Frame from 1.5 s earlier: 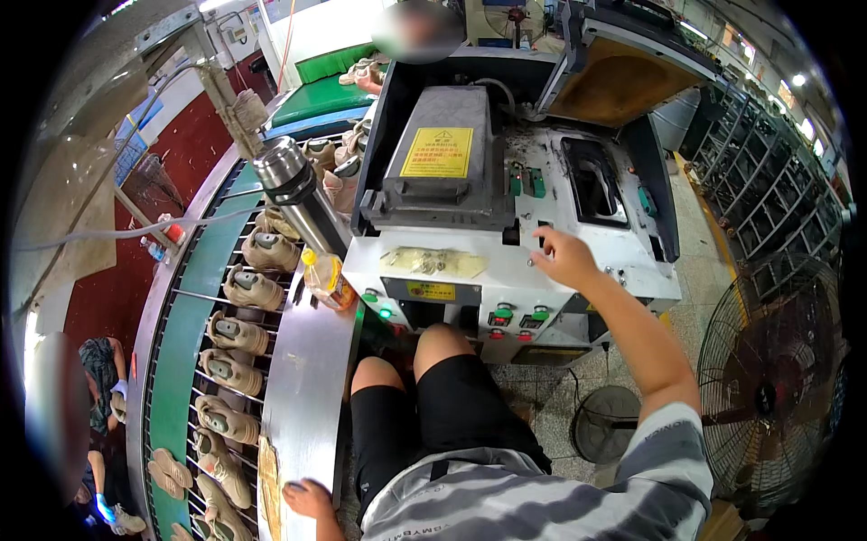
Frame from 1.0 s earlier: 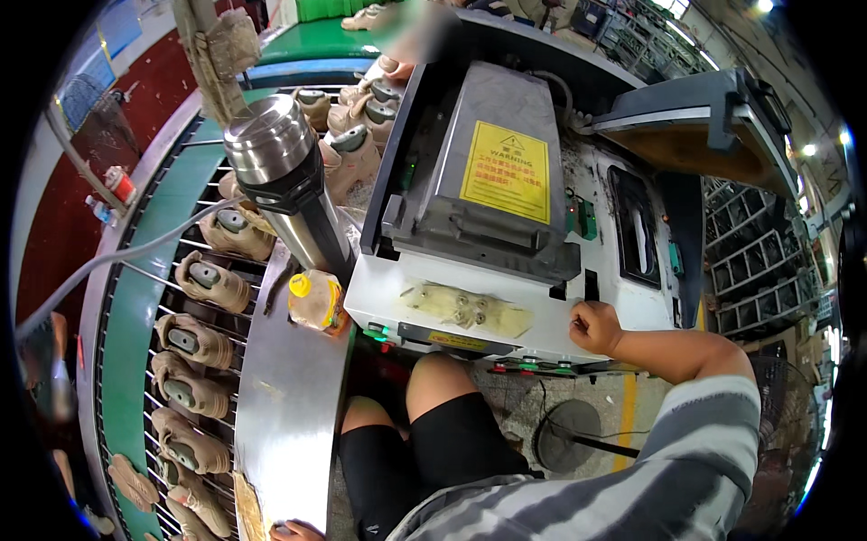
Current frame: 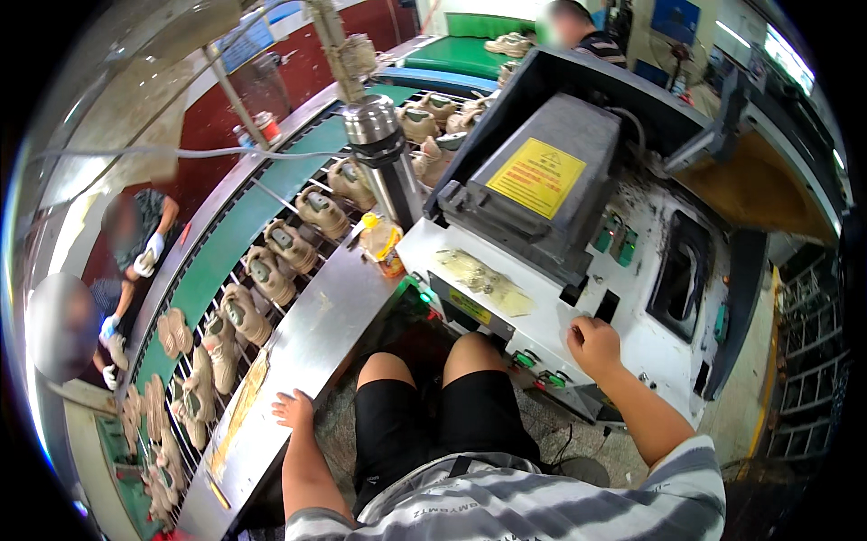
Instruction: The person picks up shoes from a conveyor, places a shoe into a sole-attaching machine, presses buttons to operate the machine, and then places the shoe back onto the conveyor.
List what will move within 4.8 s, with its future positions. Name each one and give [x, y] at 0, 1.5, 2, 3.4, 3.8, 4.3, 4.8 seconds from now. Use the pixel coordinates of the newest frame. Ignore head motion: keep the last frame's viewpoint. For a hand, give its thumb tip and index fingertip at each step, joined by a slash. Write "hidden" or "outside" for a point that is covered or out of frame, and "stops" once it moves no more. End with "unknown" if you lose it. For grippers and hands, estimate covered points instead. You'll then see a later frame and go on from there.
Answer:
left hand: [296, 391]/[277, 395] [344, 397]/[340, 388] [449, 400]/[449, 405] [330, 397]/[331, 395] [298, 330]/[301, 334] [305, 299]/[307, 312] [300, 299]/[300, 314]
right hand: [572, 333]/[576, 330] [539, 365]/[536, 353] [514, 376]/[516, 376] [387, 338]/[387, 337] [309, 274]/[310, 268] [287, 194]/[301, 169] [279, 198]/[287, 179]

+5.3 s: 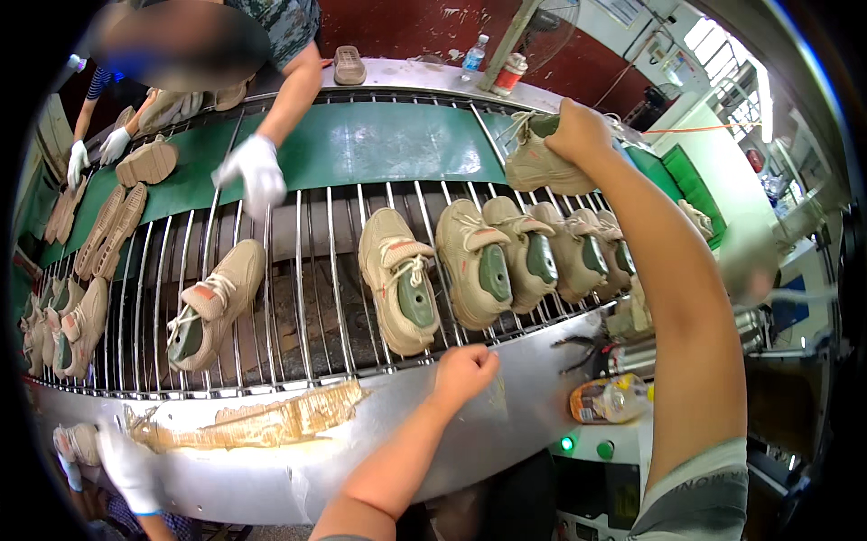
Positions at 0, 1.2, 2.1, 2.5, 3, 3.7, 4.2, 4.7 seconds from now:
beige sneaker with green last: [549, 157] outside outside outside outside outside outside outside
left hand: [494, 355]/[480, 367] outside/[513, 521] outside outside outside [536, 536]/[539, 524] outside outside
right hand: [557, 133]/[566, 114] outside outside outside outside outside outside outside

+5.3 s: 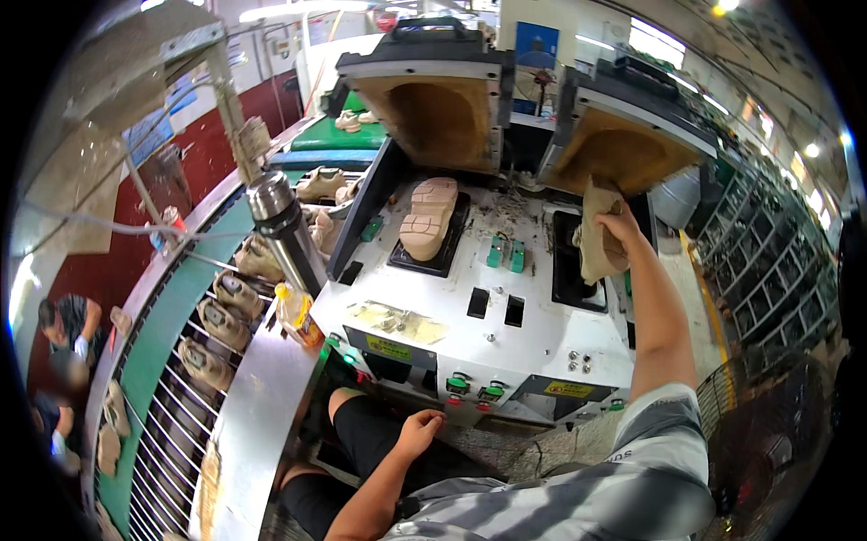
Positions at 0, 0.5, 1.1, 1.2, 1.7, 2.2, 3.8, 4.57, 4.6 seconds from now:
beige sneaker with green last: [600, 233] [589, 252] stops
beige sneaker with green last: [428, 218] [428, 218] [428, 218] [428, 218] [428, 218] [428, 218] [353, 270] [192, 408] [186, 408]
left hand: [439, 418]/[444, 417] [449, 425]/[449, 421] [501, 418]/[500, 418] [504, 398]/[504, 398] [363, 394]/[366, 396] [258, 453]/[264, 454] [320, 418]/[333, 418] [188, 446]/[186, 433] [178, 436]/[176, 428]
right hand: [595, 220]/[614, 202] [594, 305]/[607, 285] [622, 421]/[617, 430] [625, 409]/[619, 416] [431, 436]/[422, 415] [434, 178]/[446, 169] [328, 216]/[337, 213] [339, 429]/[335, 418] [336, 434]/[330, 422]

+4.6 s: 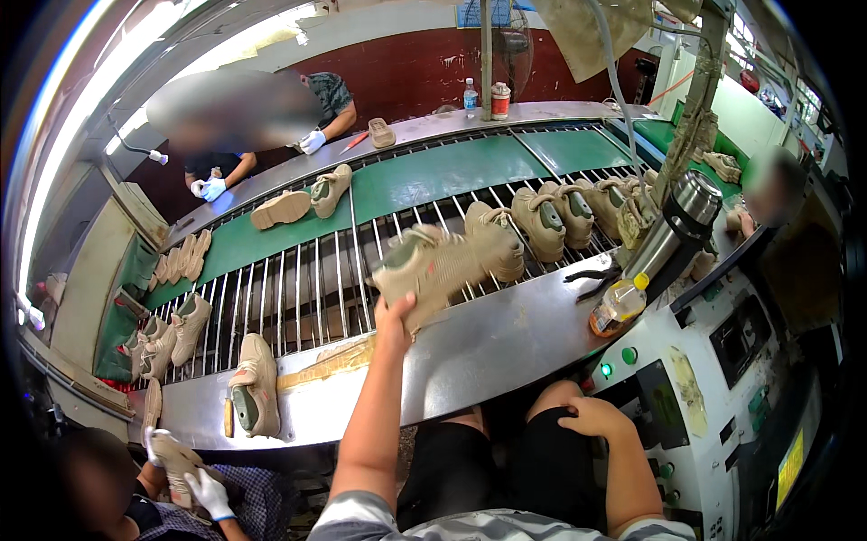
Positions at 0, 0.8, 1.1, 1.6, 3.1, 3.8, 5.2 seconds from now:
beige sneaker with green last: [436, 273] [430, 260] [455, 254] stops
beige sneaker with green last: [280, 210] [280, 210] [280, 210] [280, 210] [408, 374] [609, 473] [751, 332]
left hand: [410, 296]/[404, 280] [431, 302]/[420, 295] [384, 283]/[386, 283] [308, 235]/[310, 239] [372, 392]/[425, 379] [595, 417]/[606, 407] [561, 383]/[561, 366]
right hand: [561, 423]/[559, 406] [560, 320]/[533, 323] [517, 358]/[518, 346] [556, 297]/[544, 288] [475, 358]/[467, 356] [636, 466]/[612, 455] [750, 369]/[761, 361]

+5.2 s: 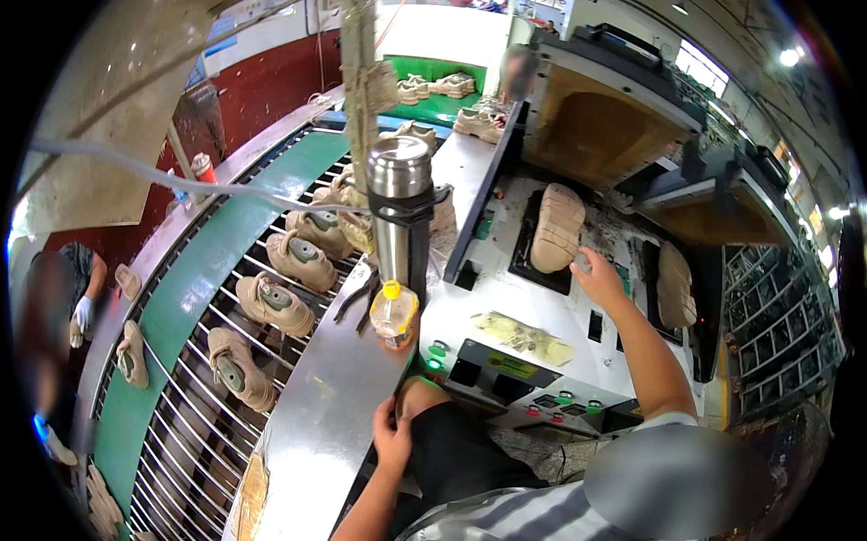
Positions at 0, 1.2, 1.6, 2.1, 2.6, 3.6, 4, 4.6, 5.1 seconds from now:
beige sneaker with green last: [675, 285] [698, 354] [620, 376] [222, 479] [192, 428] [205, 467] stops
left hand: [403, 416]/[391, 401] [427, 370]/[431, 362] [475, 469]/[460, 418] [230, 501]/[224, 476] [227, 429]/[204, 437] [407, 447]/[419, 444] [402, 456]/[412, 448] [396, 459]/[406, 448] [408, 459]/[417, 452]
right hand: [575, 266]/[584, 248] [674, 353]/[680, 347] [588, 400]/[587, 376] [462, 486]/[446, 465] [420, 466]/[416, 458] [375, 456]/[380, 450] [366, 466]/[372, 455] [366, 475]/[372, 460] [366, 466]/[373, 457]

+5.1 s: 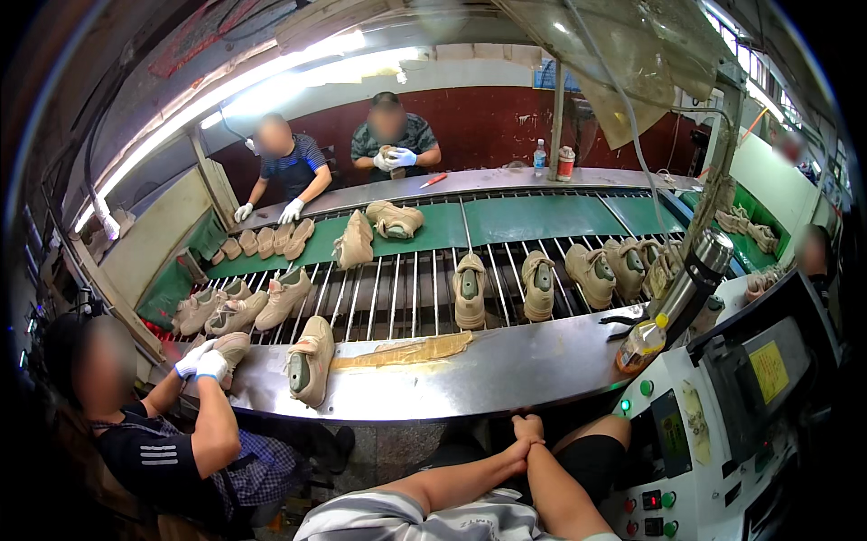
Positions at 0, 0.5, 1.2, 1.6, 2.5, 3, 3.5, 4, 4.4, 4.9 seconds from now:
beige sneaker with green last: [355, 241] [355, 241] [355, 241] [355, 241] [355, 241] [355, 241] [355, 241] [355, 241] [377, 243] [419, 283]
left hand: [544, 439]/[549, 445] [545, 442]/[550, 445] [541, 442]/[546, 445] [542, 444]/[547, 446] [543, 445]/[547, 448] [541, 449]/[547, 451] [500, 416]/[508, 418] [363, 279]/[350, 278] [368, 273]/[367, 281] [417, 241]/[409, 253]
right hand: [515, 415]/[522, 419] [516, 426]/[521, 431] [503, 419]/[507, 426] [509, 418]/[512, 424] [507, 426]/[509, 430] [528, 412]/[526, 418] [536, 418]/[533, 420] [587, 417]/[578, 417] [575, 427]/[570, 429] [529, 442]/[514, 444]

